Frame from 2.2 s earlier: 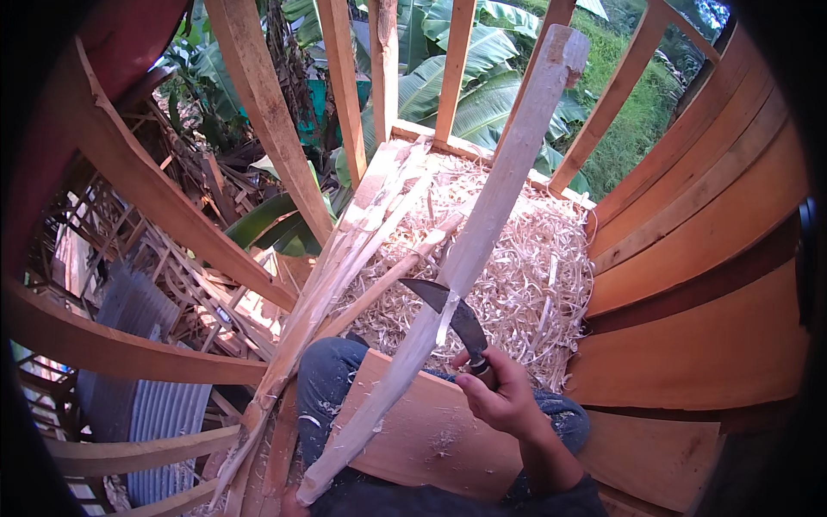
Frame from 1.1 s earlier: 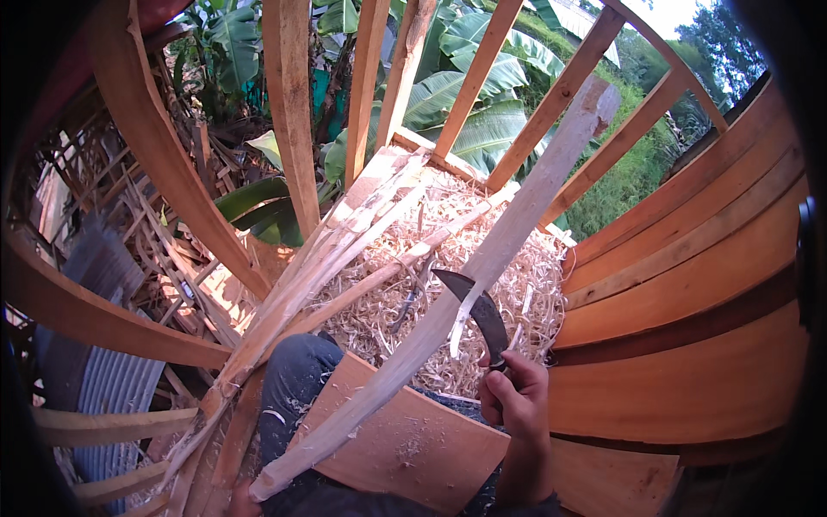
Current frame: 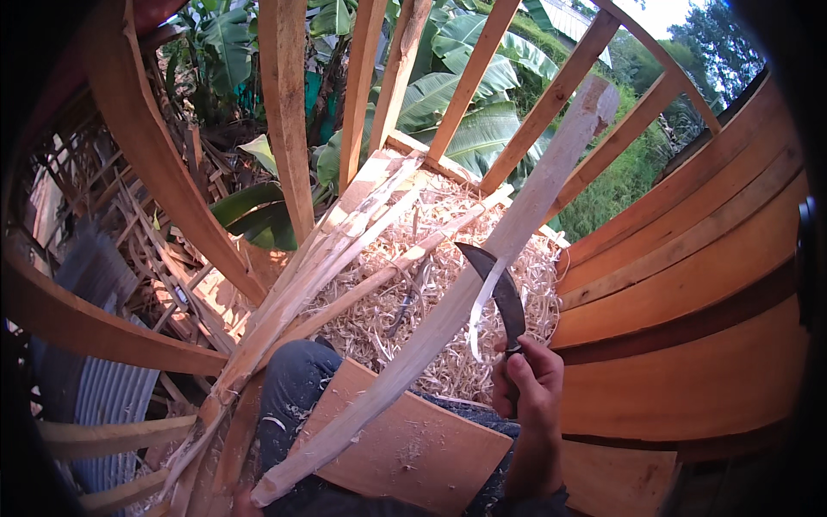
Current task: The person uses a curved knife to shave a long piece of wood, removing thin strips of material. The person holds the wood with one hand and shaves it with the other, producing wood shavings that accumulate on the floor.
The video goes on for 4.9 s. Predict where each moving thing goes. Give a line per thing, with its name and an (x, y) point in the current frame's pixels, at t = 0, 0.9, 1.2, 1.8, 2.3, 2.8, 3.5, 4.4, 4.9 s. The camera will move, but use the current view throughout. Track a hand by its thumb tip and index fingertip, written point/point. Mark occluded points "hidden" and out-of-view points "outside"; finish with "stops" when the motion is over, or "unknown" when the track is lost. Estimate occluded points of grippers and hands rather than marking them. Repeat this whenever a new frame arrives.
long pale wooden stick: (457, 300) (447, 278) (443, 276) (446, 270) (446, 274) (440, 270) (367, 359) (392, 411) (374, 423)
curved knife: (507, 297) (395, 387) (410, 358) (454, 327) (467, 290) (576, 266) (567, 391) (542, 408) (515, 409)
left hand: (258, 500)/(260, 488) (247, 456)/(248, 443) (246, 448)/(247, 435) (250, 439)/(250, 425) (255, 443)/(253, 429) (260, 454)/(256, 440) outside/(243, 505) (325, 506)/(333, 496) outside/(277, 493)
right hand: (500, 359)/(488, 349) (456, 384)/(442, 381) (464, 371)/(452, 379) (507, 328)/(499, 340) (527, 293)/(520, 307) (566, 290)/(562, 306) (547, 403)/(538, 421) (516, 427)/(510, 437) (495, 426)/(489, 434)

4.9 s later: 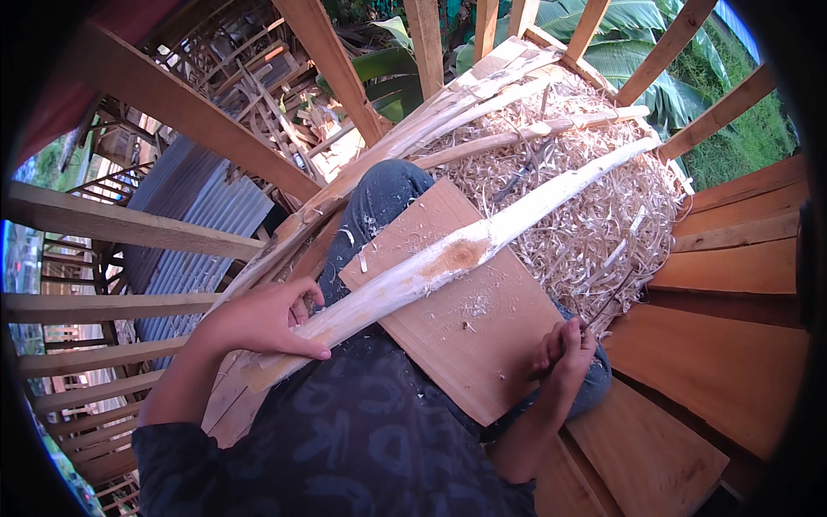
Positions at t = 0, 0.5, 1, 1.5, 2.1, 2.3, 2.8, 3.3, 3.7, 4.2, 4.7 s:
long pale wooden stick: (452, 256) (462, 257) (497, 248) (505, 252) stops
curved knife: (603, 308) (571, 302) (541, 309) (483, 304) (481, 297) (478, 300) (463, 306) (476, 299) (475, 305) (473, 307) (453, 314)
left hand: (327, 354)/(317, 306) (324, 365)/(320, 325) (364, 363)/(367, 336) (365, 358)/(369, 330) (368, 355)/(373, 328) (367, 356)/(371, 328) (367, 357)/(373, 327) (365, 355)/(371, 328) (367, 355)/(372, 328) (367, 355)/(371, 329) (376, 354)/(373, 327)
right hand: (576, 318)/(567, 328) (549, 316)/(539, 336) (525, 329)/(518, 352) (477, 342)/(475, 346) (475, 345)/(472, 332) (467, 349)/(470, 334) (455, 355)/(461, 341) (465, 349)/(465, 345) (455, 345)/(464, 337) (454, 347)/(468, 335) (445, 352)/(460, 347)

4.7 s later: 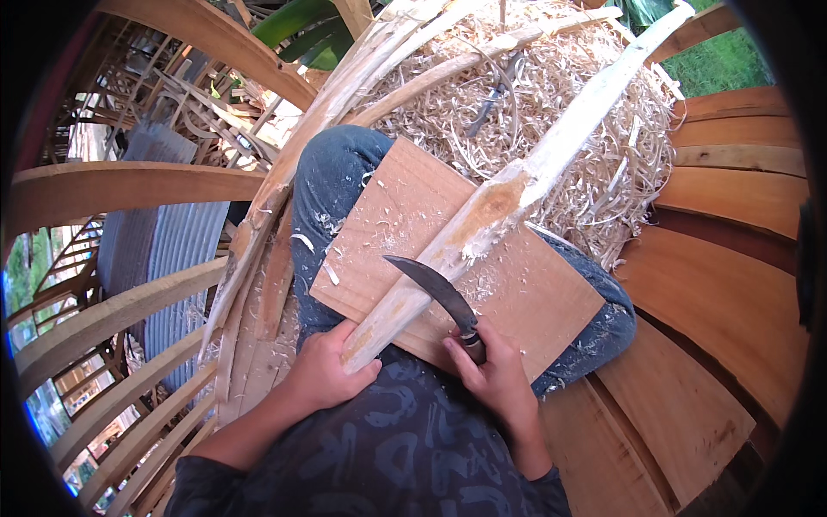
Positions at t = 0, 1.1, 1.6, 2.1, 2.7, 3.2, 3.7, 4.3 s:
long pale wooden stick: (496, 204) (450, 234) (482, 223) (502, 229) (502, 235) (503, 236) (496, 244) (495, 240)
curved knife: (448, 297) (513, 289) (507, 316) (444, 330) (449, 349) (425, 367) (579, 315) (549, 312)
left hand: (376, 366)/(364, 333) (322, 394)/(325, 356) (350, 377)/(339, 338) (373, 389)/(359, 332) (395, 397)/(374, 339) (404, 393)/(387, 326) (402, 401)/(383, 326) (394, 406)/(378, 333)
right hand: (451, 344)/(466, 333) (477, 341)/(491, 347) (478, 345)/(482, 356) (438, 357)/(441, 379) (442, 363)/(445, 366) (423, 383)/(465, 392) (562, 331)/(558, 357) (517, 339)/(532, 361)

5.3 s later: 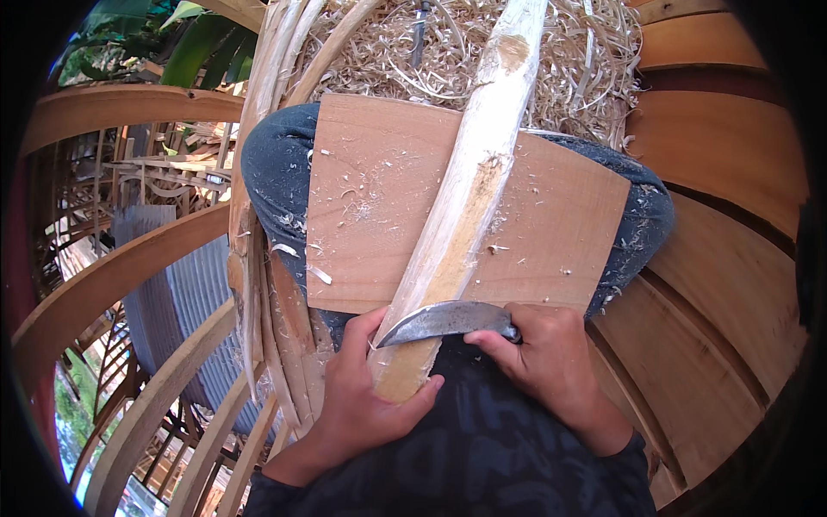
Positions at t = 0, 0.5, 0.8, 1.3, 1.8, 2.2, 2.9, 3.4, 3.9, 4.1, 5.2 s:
long pale wooden stick: (481, 162) (486, 163) (486, 153) (485, 157) (494, 157) (488, 160) (514, 163) (514, 153) (509, 153) (509, 149) (500, 151)
curved knife: (463, 318) (582, 241) (482, 298) (470, 308) (463, 327) (604, 220) (484, 332) (515, 274) (479, 316) (511, 278) (575, 254)
left hand: (433, 382)/(391, 310) (433, 392)/(399, 316) (439, 392)/(408, 313) (439, 393)/(414, 320) (446, 395)/(423, 324) (443, 399)/(427, 335) (460, 396)/(445, 325) (471, 386)/(448, 318) (463, 380)/(436, 313) (463, 375)/(429, 307) (455, 380)/(416, 309)
right hand: (483, 326)/(533, 325) (568, 264)/(590, 290) (488, 309)/(545, 309) (471, 327)/(530, 321) (478, 337)/(532, 330) (557, 264)/(587, 289) (503, 332)/(548, 334) (508, 290)/(566, 288) (477, 336)/(529, 331) (506, 296)/(557, 297) (571, 273)/(582, 292)

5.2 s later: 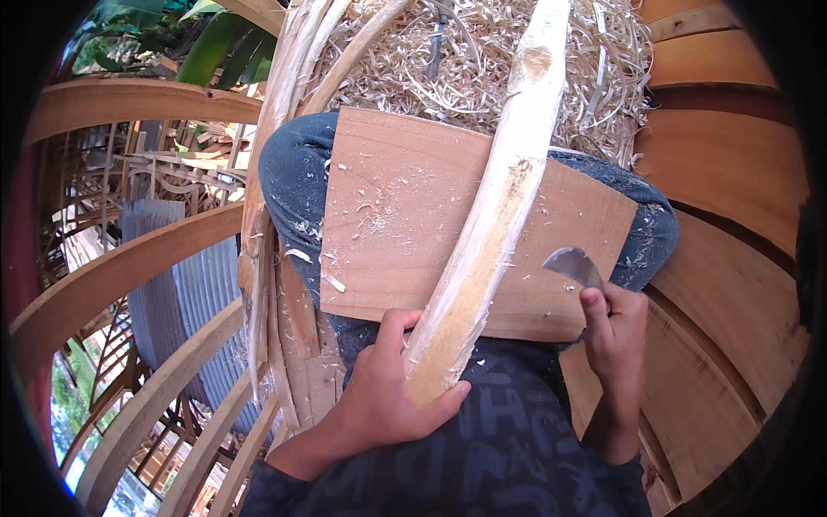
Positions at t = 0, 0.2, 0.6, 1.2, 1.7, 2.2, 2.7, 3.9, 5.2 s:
long pale wooden stick: (514, 168) (517, 167) (519, 165) (532, 166) (532, 177) (529, 166) (519, 165) (522, 171) (527, 161)
curved knife: (581, 270) (491, 329) (607, 247) (616, 267) (628, 220) (538, 266) (501, 321) (494, 331) (509, 296)
left hand: (461, 389)/(425, 318) (466, 386)/(432, 314) (458, 403)/(441, 334) (475, 406)/(458, 332) (476, 415)/(454, 337) (475, 406)/(441, 327) (468, 385)/(427, 306) (462, 397)/(429, 318) (475, 395)/(457, 318)
right hand: (577, 289)/(587, 308) (488, 346)/(531, 343) (585, 268)/(595, 296) (587, 290)/(597, 317) (614, 242)/(615, 283) (549, 268)/(582, 293) (497, 339)/(553, 332) (503, 336)/(550, 333) (505, 313)/(552, 317)

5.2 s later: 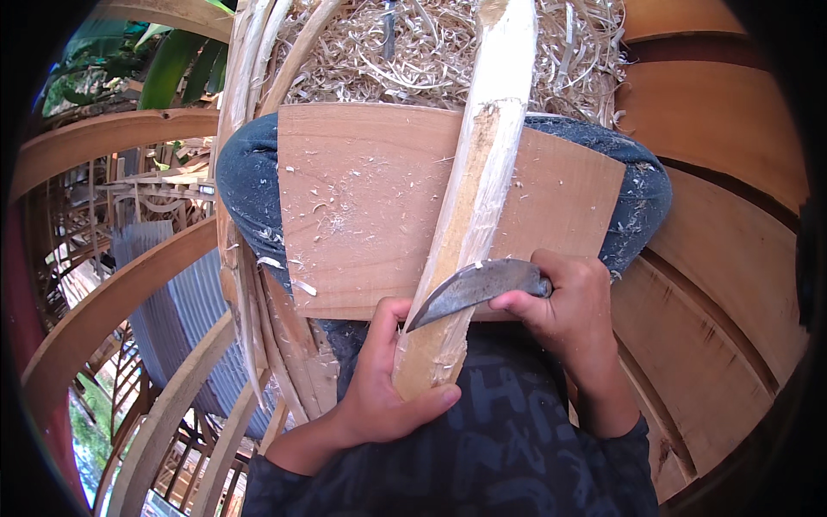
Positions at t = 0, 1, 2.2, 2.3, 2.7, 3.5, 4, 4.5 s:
long pale wooden stick: (490, 133) (493, 133) (496, 141) (487, 147) (487, 154) (465, 151) (448, 141) (452, 122)
curved knife: (488, 280) (567, 259) (494, 325) (499, 291) (579, 238) (520, 192) (537, 185) (604, 140)
left hand: (460, 392)/(434, 311) (465, 396)/(434, 316) (459, 397)/(413, 320) (460, 393)/(411, 318) (452, 400)/(407, 324) (444, 390)/(394, 313) (418, 395)/(379, 301) (403, 419)/(403, 292)
right hand: (485, 300)/(539, 297) (556, 285)/(581, 295) (497, 326)/(549, 317) (491, 309)/(552, 300) (550, 266)/(583, 285) (512, 204)/(572, 236) (533, 209)/(561, 240) (588, 169)/(605, 194)

